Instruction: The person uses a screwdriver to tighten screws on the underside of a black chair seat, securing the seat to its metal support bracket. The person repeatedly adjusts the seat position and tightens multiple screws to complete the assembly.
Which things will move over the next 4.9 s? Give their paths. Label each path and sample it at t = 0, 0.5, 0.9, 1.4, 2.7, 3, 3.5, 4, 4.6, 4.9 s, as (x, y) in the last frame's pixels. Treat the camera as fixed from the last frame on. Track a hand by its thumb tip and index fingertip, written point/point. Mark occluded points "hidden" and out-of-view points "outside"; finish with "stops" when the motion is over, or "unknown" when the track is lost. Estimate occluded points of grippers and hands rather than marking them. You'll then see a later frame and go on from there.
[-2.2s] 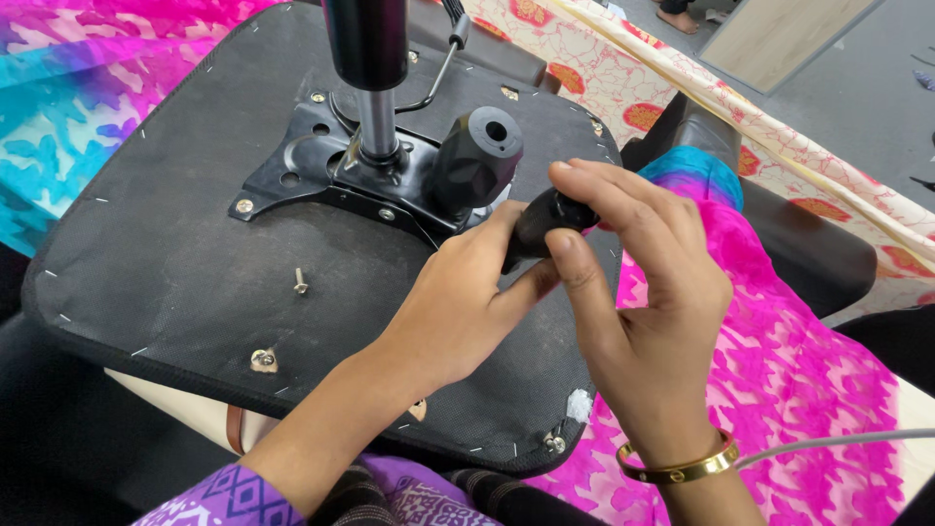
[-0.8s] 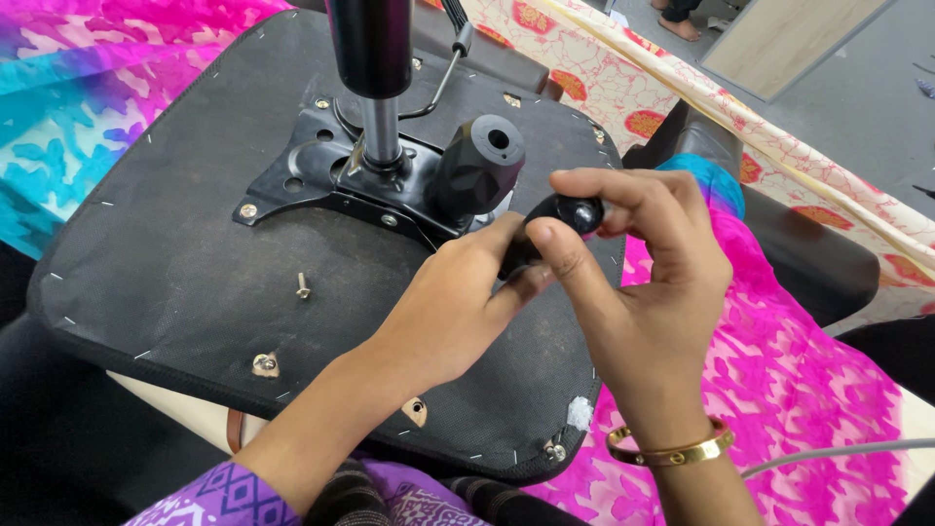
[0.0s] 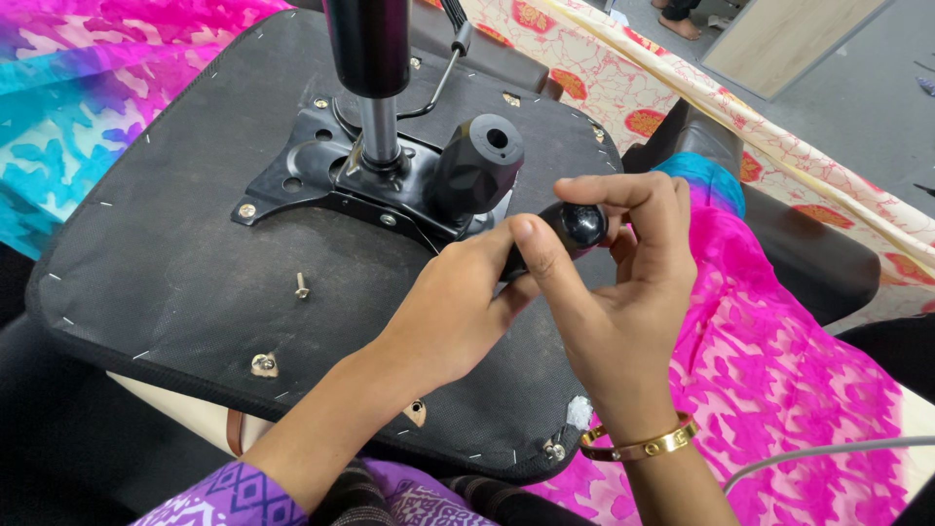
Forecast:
black-handled screwdriver: (549, 237) (532, 242) (538, 238) (550, 250) (540, 232) (543, 228) (543, 226) (522, 217) (529, 213) (537, 219)
left hand: (531, 283)/(538, 250) (539, 276)/(529, 250) (547, 270)/(528, 249) (550, 278)/(538, 264) (558, 274)/(545, 244) (551, 268)/(542, 239) (544, 269)/(538, 238) (540, 253)/(524, 224) (546, 256)/(521, 233) (542, 261)/(524, 225)
right hand: (522, 222)/(563, 195) (534, 239)/(551, 185) (568, 230)/(553, 183) (550, 198)/(580, 201) (543, 223)/(571, 179) (536, 208)/(565, 171) (521, 202)/(592, 179) (525, 199)/(556, 152) (526, 205)/(567, 159) (536, 211)/(559, 162)

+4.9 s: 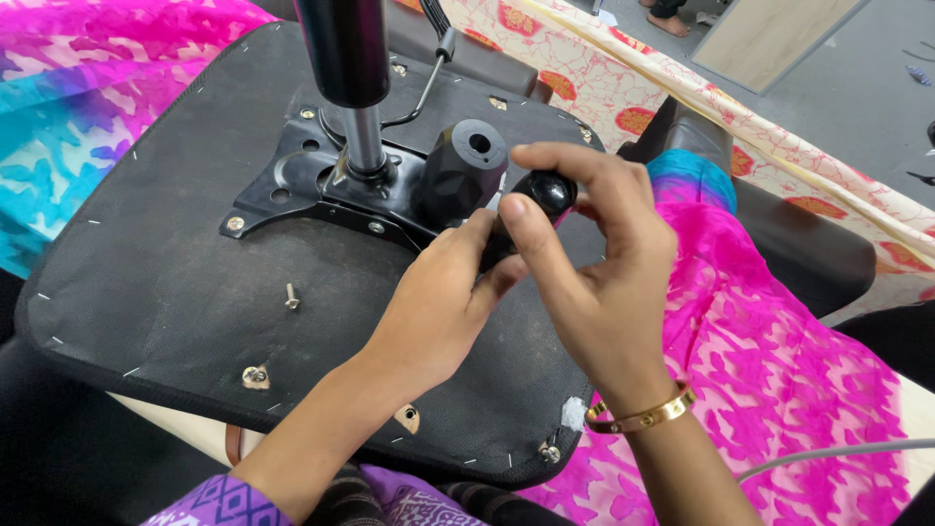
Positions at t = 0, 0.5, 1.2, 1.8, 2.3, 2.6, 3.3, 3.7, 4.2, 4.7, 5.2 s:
black-handled screwdriver: (517, 218) (520, 215) (508, 211) (501, 203) (511, 207) (516, 204) (529, 203) (511, 215) (536, 222) (533, 212) (529, 205)
left hand: (525, 259)/(506, 224) (528, 257)/(515, 227) (524, 253)/(508, 233) (524, 236)/(503, 235) (523, 259)/(530, 221) (518, 253)/(528, 254) (544, 243)/(519, 263) (523, 260)/(516, 258) (555, 231)/(540, 202) (559, 228)/(538, 238) (548, 226)/(530, 249)
right hand: (513, 211)/(534, 161) (502, 184)/(531, 148) (487, 199)/(521, 158) (499, 190)/(532, 140) (497, 200)/(536, 156) (522, 195)/(537, 126) (497, 175)/(538, 159) (496, 191)/(527, 161) (487, 183)/(521, 192) (484, 181)/(518, 190) (486, 170)/(526, 176)

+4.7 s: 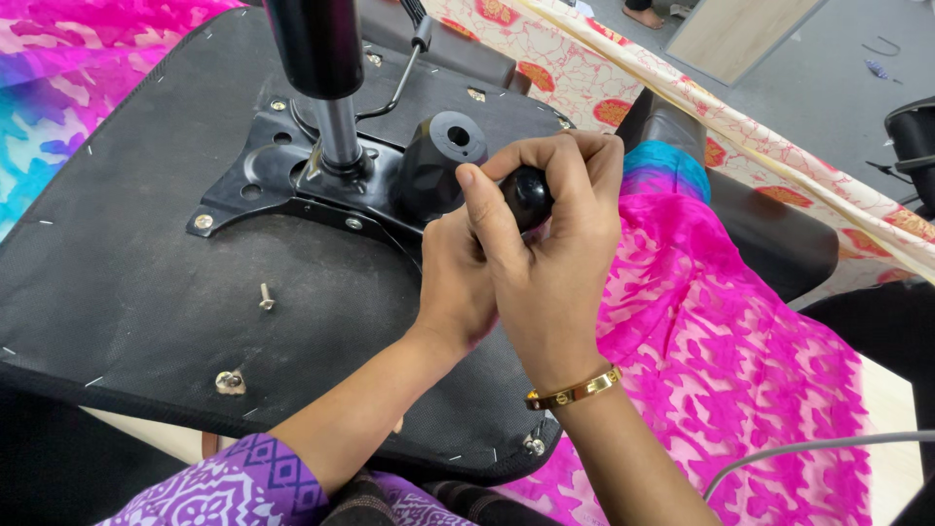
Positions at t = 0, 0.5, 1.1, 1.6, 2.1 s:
black-handled screwdriver: (514, 209) (510, 201) (508, 198) (478, 209) (489, 206)
left hand: (541, 225)/(520, 234) (530, 223)/(512, 245) (511, 237)/(524, 190) (454, 294)/(449, 282) (457, 294)/(449, 285)
right hand: (465, 177)/(499, 186) (467, 166)/(508, 172) (465, 178)/(502, 146) (485, 197)/(472, 139) (473, 178)/(508, 124)

